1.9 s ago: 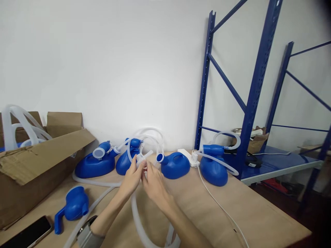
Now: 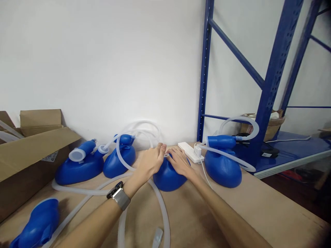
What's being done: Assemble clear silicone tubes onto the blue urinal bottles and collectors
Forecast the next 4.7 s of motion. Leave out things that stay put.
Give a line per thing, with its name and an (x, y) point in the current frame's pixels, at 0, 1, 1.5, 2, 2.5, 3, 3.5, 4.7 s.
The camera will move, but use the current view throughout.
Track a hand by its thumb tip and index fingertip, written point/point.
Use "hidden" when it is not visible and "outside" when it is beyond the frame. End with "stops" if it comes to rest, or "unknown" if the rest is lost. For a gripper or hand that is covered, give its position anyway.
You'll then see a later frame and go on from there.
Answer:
blue urinal bottle: (170, 176) (172, 179) (171, 178) (170, 178) (169, 179) (171, 173) (142, 197) (120, 181)
clear silicone tube with cap: (122, 231) (110, 227) (110, 231) (124, 234) (129, 234) outside outside hidden
blue collector with handle: (41, 222) (41, 222) (41, 222) (41, 222) (41, 222) (41, 222) (42, 219) (52, 188)
left hand: (163, 146)/(162, 151) (158, 161)/(151, 163) (158, 161)/(152, 164) (158, 162)/(155, 166) (156, 161)/(154, 166) (151, 168)/(149, 158) (43, 240)/(61, 216) (48, 194)/(52, 179)
right hand: (166, 154)/(166, 156) (160, 161)/(166, 161) (160, 164)/(166, 160) (160, 163)/(167, 161) (161, 163)/(168, 161) (160, 156)/(169, 156) (156, 194)/(147, 176) unknown

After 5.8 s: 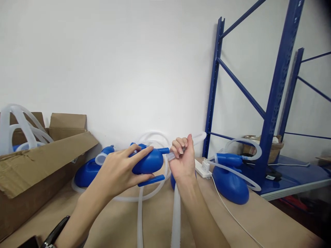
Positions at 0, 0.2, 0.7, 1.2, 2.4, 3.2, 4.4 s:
clear silicone tube with cap: (140, 224) (140, 226) (136, 227) (139, 229) (121, 230) (125, 234) (132, 224)
blue collector with handle: (146, 162) (147, 166) (145, 159) (151, 165) (152, 158) (145, 166) (132, 146)
left hand: (153, 174)/(150, 148) (152, 176)/(152, 150) (150, 162)/(149, 147) (159, 168)/(157, 154) (150, 159)/(147, 150) (159, 181)/(143, 159) (134, 149)/(121, 140)
right hand: (190, 130)/(187, 147) (196, 131)/(190, 148) (195, 128)/(190, 138) (195, 128)/(188, 148) (207, 128)/(204, 144) (212, 135)/(207, 160) (164, 141)/(161, 148)

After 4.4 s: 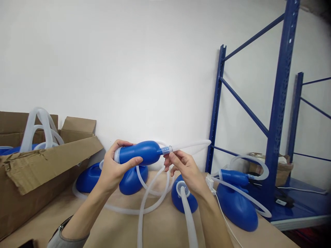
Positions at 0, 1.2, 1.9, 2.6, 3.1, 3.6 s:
clear silicone tube with cap: (141, 224) (141, 226) (140, 232) (135, 234) (134, 238) outside
blue collector with handle: (141, 153) (138, 153) (138, 155) (139, 153) (141, 172) (157, 190)
left hand: (141, 156)/(130, 147) (141, 156)/(129, 147) (141, 161)/(130, 148) (141, 158)/(131, 147) (144, 170)/(138, 165) (152, 202)/(156, 184)
right hand: (170, 151)/(166, 158) (170, 157)/(160, 160) (163, 162)/(159, 167) (159, 159)/(156, 163) (175, 187)/(166, 173) outside

